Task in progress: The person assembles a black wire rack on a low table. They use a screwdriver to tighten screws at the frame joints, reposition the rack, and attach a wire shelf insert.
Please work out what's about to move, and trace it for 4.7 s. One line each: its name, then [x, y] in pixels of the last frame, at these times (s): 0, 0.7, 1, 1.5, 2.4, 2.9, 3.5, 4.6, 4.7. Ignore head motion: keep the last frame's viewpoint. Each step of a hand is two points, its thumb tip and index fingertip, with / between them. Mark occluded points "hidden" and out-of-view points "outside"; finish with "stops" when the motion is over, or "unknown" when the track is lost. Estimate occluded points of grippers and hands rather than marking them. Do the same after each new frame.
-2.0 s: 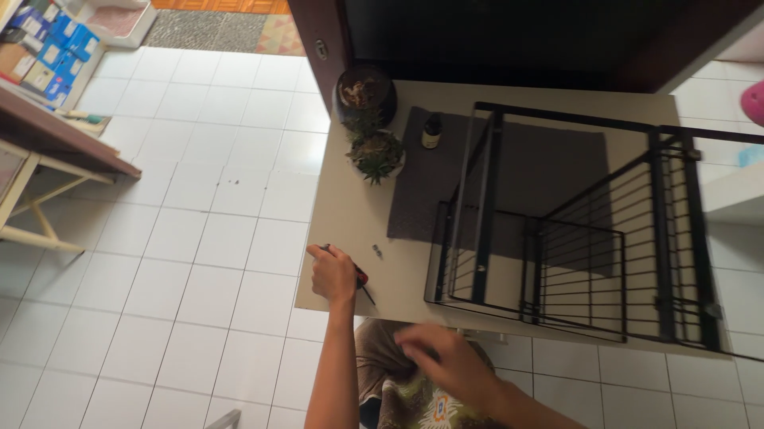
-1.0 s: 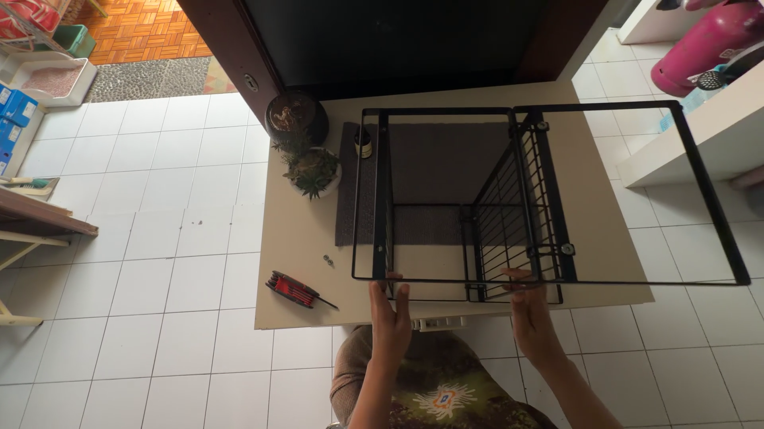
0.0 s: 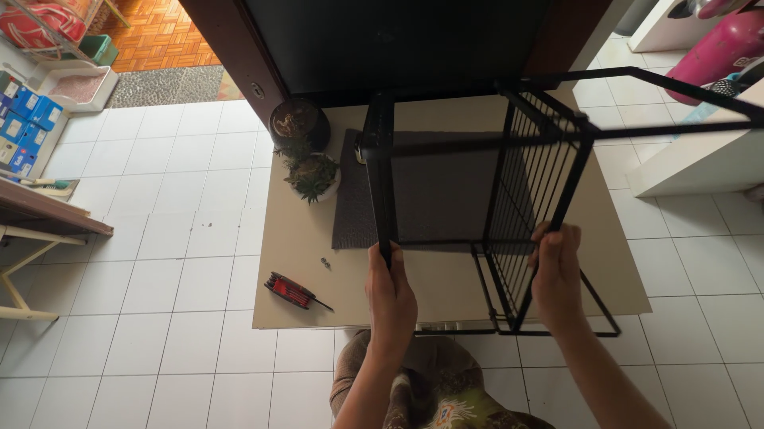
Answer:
black metal rack frame: [513, 191] [504, 217] [500, 210] [496, 212] [499, 213] [500, 202] [496, 185] [478, 180] [478, 180]
black wire shelf insert: [381, 191] [404, 220] [405, 214] [404, 215] [408, 215] [403, 201] [401, 183] [387, 176] [387, 176]
left hand: [397, 253]/[400, 252] [416, 212]/[417, 222] [413, 199]/[414, 214] [408, 203]/[401, 197] [426, 317]/[413, 308] [415, 299]/[407, 297] [409, 277]/[402, 277] [388, 293]/[364, 249] [339, 302]/[336, 257]
right hand: [558, 236]/[538, 239] [539, 181]/[533, 211] [524, 172]/[519, 201] [526, 183]/[527, 200] [619, 303]/[597, 305] [618, 289]/[622, 310] [622, 268]/[622, 288] [643, 250]/[672, 214] [523, 248]/[516, 210]

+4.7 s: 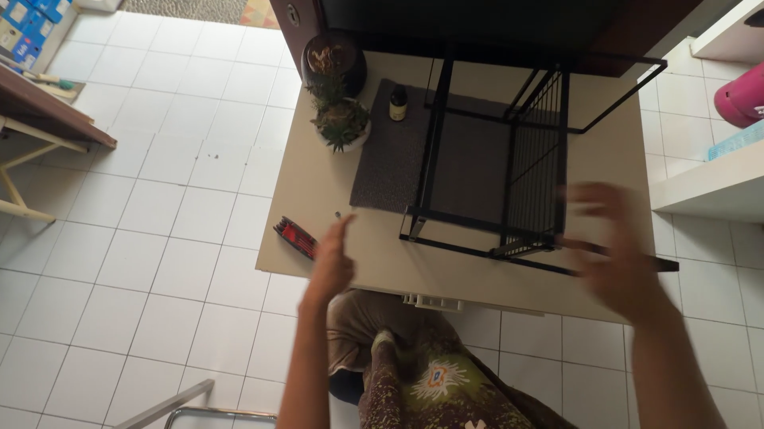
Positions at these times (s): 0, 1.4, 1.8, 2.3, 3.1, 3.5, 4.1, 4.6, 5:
red and black folding screwdriver: [296, 238] [408, 282] [411, 282] [407, 280] [398, 287] [400, 280] [404, 288] stops
left hand: [348, 261]/[353, 215] [420, 298]/[393, 270] [425, 294]/[394, 269] [411, 282]/[424, 276] [382, 275]/[396, 276] [413, 287]/[398, 277] [376, 268]/[418, 273] [385, 261]/[411, 270] [399, 265]/[412, 266]
right hand: [566, 241]/[573, 200] [421, 227]/[417, 212] stops

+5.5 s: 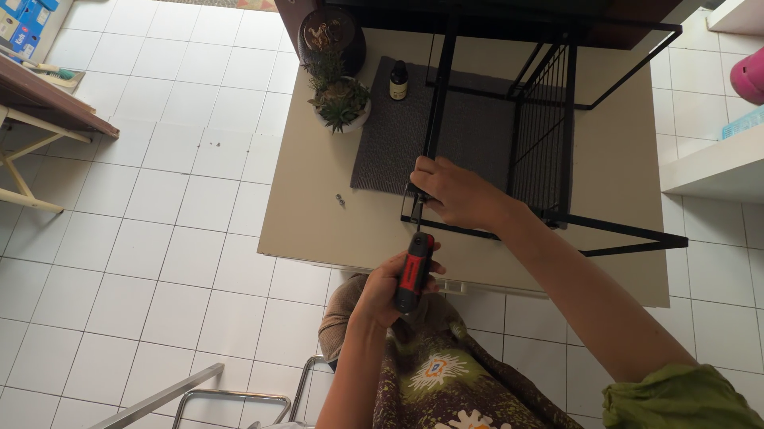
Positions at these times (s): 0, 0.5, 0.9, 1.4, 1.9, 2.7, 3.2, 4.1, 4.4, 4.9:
red and black folding screwdriver: [413, 272] [412, 270] [414, 265] [413, 270] [416, 279] [412, 282] [438, 269] [369, 264] [356, 245] [383, 341]
small metal screw: hidden hidden hidden hidden hidden hidden hidden [330, 220] [319, 207] [341, 209]
left hand: [408, 250]/[434, 245] [394, 241]/[422, 252] [419, 231]/[412, 223] [408, 220]/[427, 213] [428, 202]/[420, 209] [419, 219]/[408, 218] [427, 205]/[422, 210] [351, 218]/[348, 222] [338, 204]/[334, 210] [362, 277]/[391, 285]

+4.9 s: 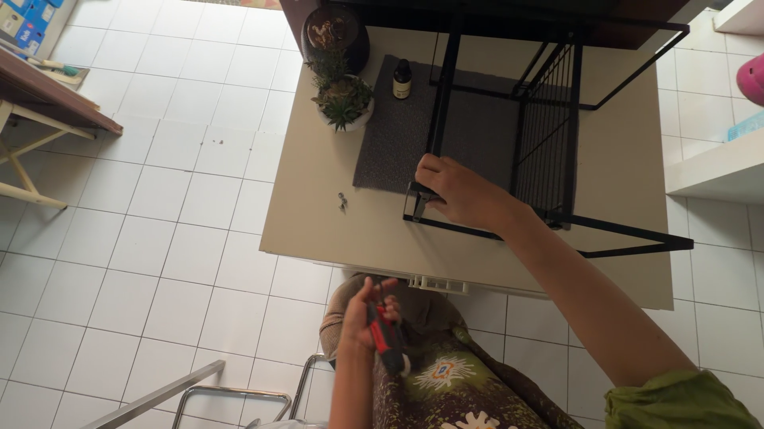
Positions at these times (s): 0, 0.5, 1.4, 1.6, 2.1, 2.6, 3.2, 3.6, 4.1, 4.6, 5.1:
red and black folding screwdriver: [383, 336] [431, 268] [410, 266] [407, 261] [403, 257] [402, 257] [412, 262] [413, 266] [405, 268] [409, 264] [411, 270]
left hand: [363, 273]/[391, 280] [395, 246]/[406, 257] [420, 273]/[405, 245] [415, 276]/[407, 244] [409, 272]/[402, 243] [407, 266]/[399, 248] [409, 265]/[402, 261] [411, 260]/[412, 265] [392, 256]/[407, 264] [418, 269]/[399, 263] [397, 265]/[414, 272]

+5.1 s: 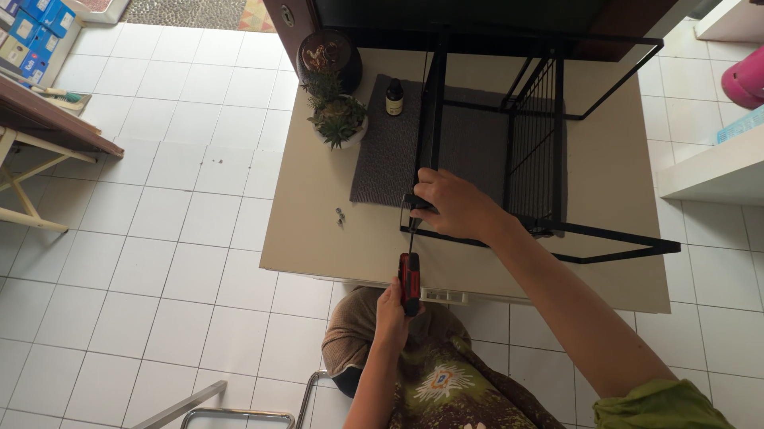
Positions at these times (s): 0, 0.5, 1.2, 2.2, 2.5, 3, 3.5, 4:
red and black folding screwdriver: [409, 282] [408, 283] [404, 277] [359, 276] [348, 258] [337, 246] [321, 251] [321, 251]
left hand: [396, 278]/[413, 284] [402, 277]/[411, 284] [411, 279]/[399, 281] [347, 275]/[359, 279] [340, 257]/[340, 258] [328, 245]/[326, 245] [363, 218]/[353, 207] [359, 214]/[357, 214]

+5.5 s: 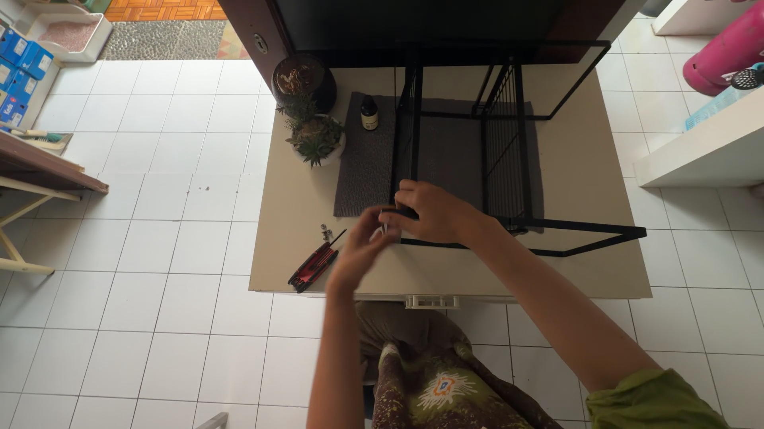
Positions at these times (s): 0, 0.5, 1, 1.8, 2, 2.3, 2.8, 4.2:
black wire shelf insert: [409, 138] [413, 135] [397, 131] [390, 120] [389, 120] [387, 120] [391, 125] [540, 183]
left hand: [395, 231]/[387, 207] [428, 154]/[413, 141] [401, 148]/[401, 147] [397, 155]/[396, 151] [392, 157]/[395, 150] [390, 150]/[396, 148] [396, 131]/[399, 136] [456, 195]/[445, 178]
right hand: [387, 223]/[408, 219] [393, 205]/[397, 206] [398, 192]/[401, 181] [397, 174]/[398, 168] [394, 173]/[398, 165] [383, 198]/[400, 174] [380, 225]/[404, 225] [605, 207]/[581, 188]

